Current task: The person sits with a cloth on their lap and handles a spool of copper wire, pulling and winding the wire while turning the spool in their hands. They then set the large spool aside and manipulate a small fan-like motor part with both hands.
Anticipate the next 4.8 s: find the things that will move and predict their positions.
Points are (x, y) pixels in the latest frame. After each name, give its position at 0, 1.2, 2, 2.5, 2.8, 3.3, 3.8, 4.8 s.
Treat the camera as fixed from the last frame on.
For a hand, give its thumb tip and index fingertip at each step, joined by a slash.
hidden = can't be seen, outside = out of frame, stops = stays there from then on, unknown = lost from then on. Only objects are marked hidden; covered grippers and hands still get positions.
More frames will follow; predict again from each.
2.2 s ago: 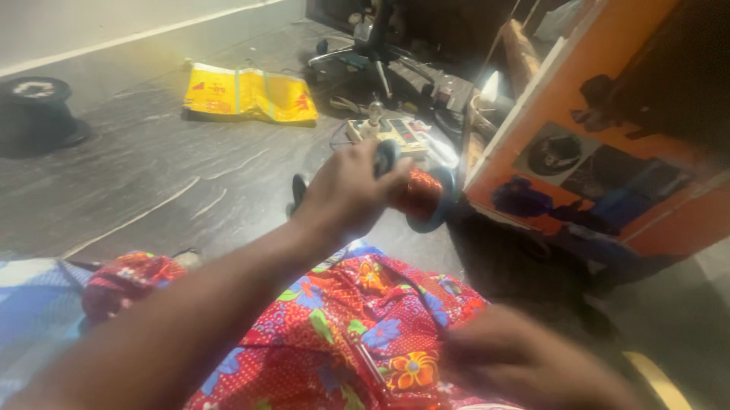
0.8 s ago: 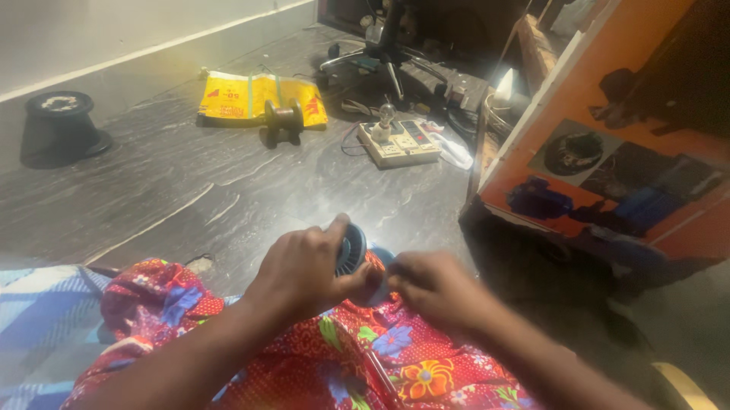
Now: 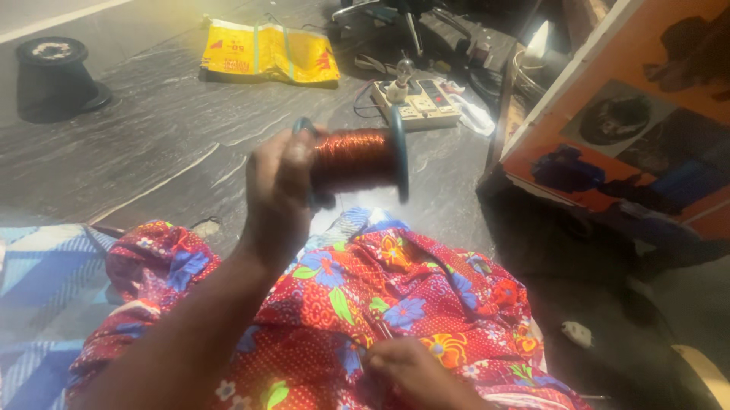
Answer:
blue spool of copper wire: (354, 159) (431, 382) (356, 211) (456, 384) (390, 287) (458, 339) (432, 294) (475, 337)
small black spool with wire: hidden (333, 148) (308, 122) (321, 152) (350, 192) (358, 194) (362, 209) (402, 216)
left hand: (300, 137)/(334, 143) (399, 394)/(387, 284) (355, 214)/(303, 157) (401, 371)/(413, 299) (397, 306)/(366, 234) (396, 338)/(407, 251) (412, 326)/(379, 212) (460, 376)/(449, 265)
right hand: (368, 358)/(367, 371) (459, 258)/(462, 256) (409, 373)/(397, 329) (464, 257)/(462, 258) (494, 286)/(525, 287) (417, 325)/(407, 305) (500, 317)/(517, 326) (600, 326)/(590, 318)

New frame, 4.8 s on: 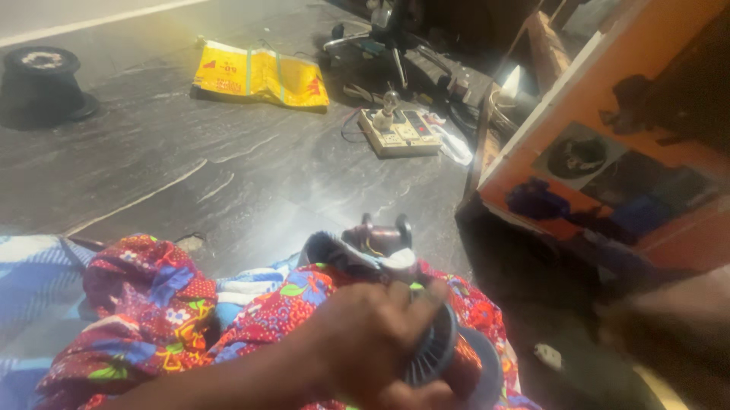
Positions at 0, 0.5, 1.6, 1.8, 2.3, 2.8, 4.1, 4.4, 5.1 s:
blue spool of copper wire: (454, 355) (408, 278) (435, 408) (383, 303) (374, 279) (354, 330) (351, 301) (373, 321) (358, 269)
small black spool with wire: (386, 237) (406, 192) (404, 179) (406, 184) (407, 220) (406, 236) (462, 253) (466, 259) (473, 270)
left hand: (439, 394)/(430, 285) (401, 279)/(375, 234) outside/(427, 342) (383, 311)/(363, 266) (340, 268)/(341, 241) (362, 349)/(320, 283) (347, 314)/(304, 243) (334, 327)/(333, 274) (352, 270)/(314, 228)
right hand: (568, 346)/(559, 338) (446, 407)/(425, 399) (457, 260)/(453, 257) (466, 273)/(467, 281) (381, 378)/(375, 388) (387, 367)/(407, 361) (527, 352)/(517, 331) outside outside

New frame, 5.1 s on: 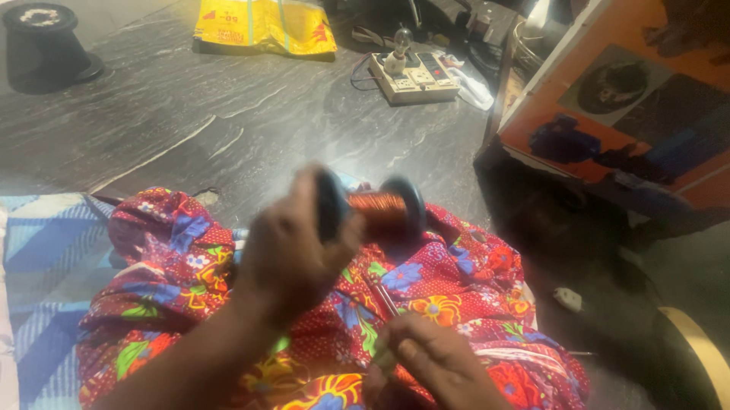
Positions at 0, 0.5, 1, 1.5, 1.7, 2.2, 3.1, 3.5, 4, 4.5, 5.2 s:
blue spool of copper wire: (371, 212) (415, 353) (414, 292) (386, 222) (384, 199) (448, 337) (414, 258) (435, 353) (384, 187) (395, 243) (376, 233)
small black spool with wire: (491, 212) (496, 220) (499, 209) (482, 214) (478, 213) (454, 210) (466, 215) (478, 223) (494, 215) (462, 180) (405, 149)
left hand: (364, 212)/(324, 174) (405, 378)/(412, 288) (354, 277)/(378, 217) (392, 245)/(350, 171) (382, 207)/(336, 132) (426, 366)/(442, 254) (404, 277)/(379, 222) (379, 370)/(408, 260) (349, 200)/(339, 147) (387, 265)/(355, 198) (373, 239)/(340, 208)
right hand: (407, 357)/(391, 365) (514, 217)/(515, 215) (410, 303)/(400, 296) (402, 283)/(403, 255) (413, 283)/(404, 278) (498, 227)/(480, 214) (486, 246)/(493, 250) (433, 257)/(430, 255) (402, 331)/(395, 322) (464, 305)/(475, 297) (440, 294)/(443, 287)

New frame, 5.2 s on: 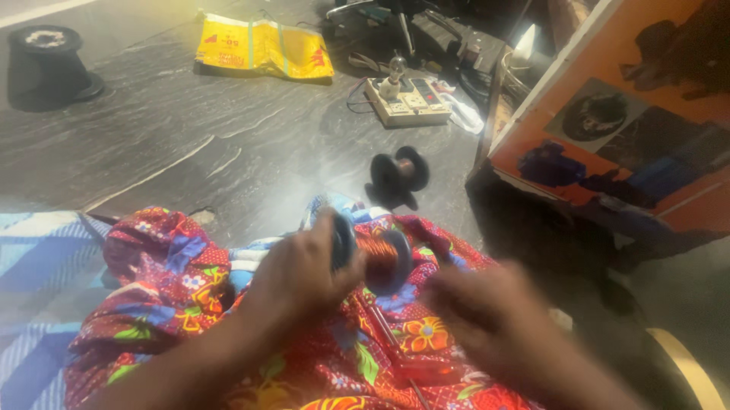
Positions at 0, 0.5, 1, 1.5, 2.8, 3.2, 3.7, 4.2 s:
blue spool of copper wire: (371, 254) (400, 367) (367, 239) (318, 170) (376, 224) (323, 181) (397, 318) (403, 277)
small black spool with wire: (399, 172) (379, 154) (374, 180) (382, 193) (434, 207) (484, 213) (476, 214) (483, 219)
left hand: (368, 259)/(336, 229) (381, 384)/(393, 295) (368, 246)/(334, 198) (294, 162)/(274, 139) (336, 213)/(340, 204) (274, 181)/(294, 173) (374, 315)/(381, 239) (356, 270)/(374, 223)
right hand: (434, 315)/(436, 308) (427, 281)/(439, 277) (403, 320)/(391, 313) (425, 305)/(420, 292) (592, 298)/(579, 289) (410, 357)/(403, 356) (497, 219)/(485, 230) (392, 301)/(381, 287)

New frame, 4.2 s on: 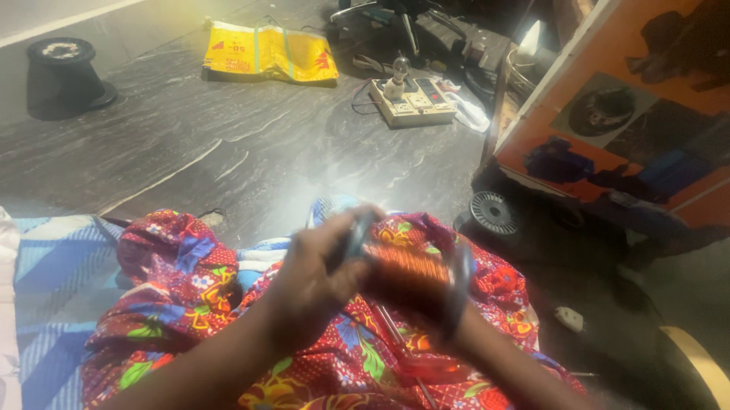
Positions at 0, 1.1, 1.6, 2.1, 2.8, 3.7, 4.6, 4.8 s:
blue spool of copper wire: (407, 274) (398, 326) (374, 240) (427, 348) (366, 217) (286, 146) (409, 286) (413, 344)
small black spool with wire: (488, 216) (465, 217) (472, 239) (450, 222) (482, 272) (478, 299) (492, 303) (473, 311)
left hand: (360, 269)/(378, 222) (332, 328)/(375, 239) (369, 254)/(343, 211) (384, 366)/(401, 273) (355, 226)/(320, 186) (229, 133)/(257, 136) (369, 282)/(382, 227) (387, 367)/(403, 267)
right hand: (397, 300)/(387, 286) (427, 284)/(425, 268) (414, 349)/(417, 353) (437, 280)/(439, 275) (417, 332)/(404, 311) (430, 344)/(424, 353) (433, 316)/(433, 288) (444, 300)/(447, 297)

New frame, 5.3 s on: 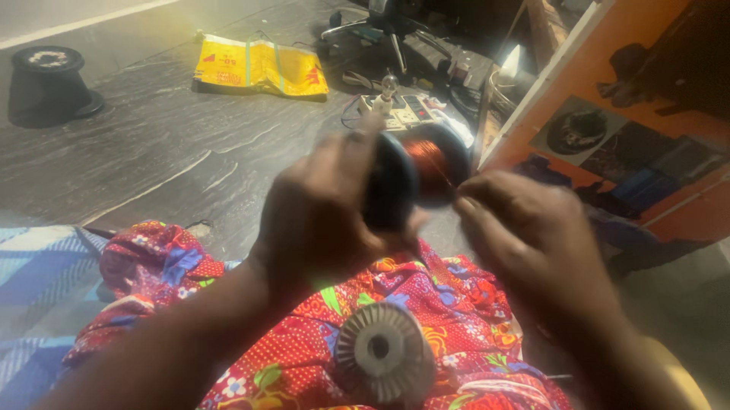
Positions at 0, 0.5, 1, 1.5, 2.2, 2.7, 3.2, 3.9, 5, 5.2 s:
blue spool of copper wire: (420, 171) (302, 182) (378, 289) (350, 205) (363, 237) (399, 335) (373, 234) (396, 227) (361, 220) (388, 359)
small black spool with wire: (384, 353) (415, 368) (495, 286) (472, 213) (463, 240) (445, 229) (447, 243) (466, 237) (456, 255) (455, 253)
left hand: (417, 213)/(377, 125) (252, 200)/(263, 162) (360, 353)/(355, 192) (328, 207)/(317, 175) (371, 238)/(331, 219) (381, 355)/(388, 265) (361, 246)/(327, 189) (387, 249)/(341, 170) (323, 212)/(323, 181) (305, 369)/(378, 265)
right hand: (469, 218)/(468, 217) (452, 264)/(439, 254) (514, 120)/(515, 141) (388, 326)/(374, 324) (416, 304)/(418, 311) (432, 264)/(447, 261) (389, 315)/(375, 297) (405, 296)/(402, 272) (378, 348)/(348, 328) (412, 301)/(392, 293)

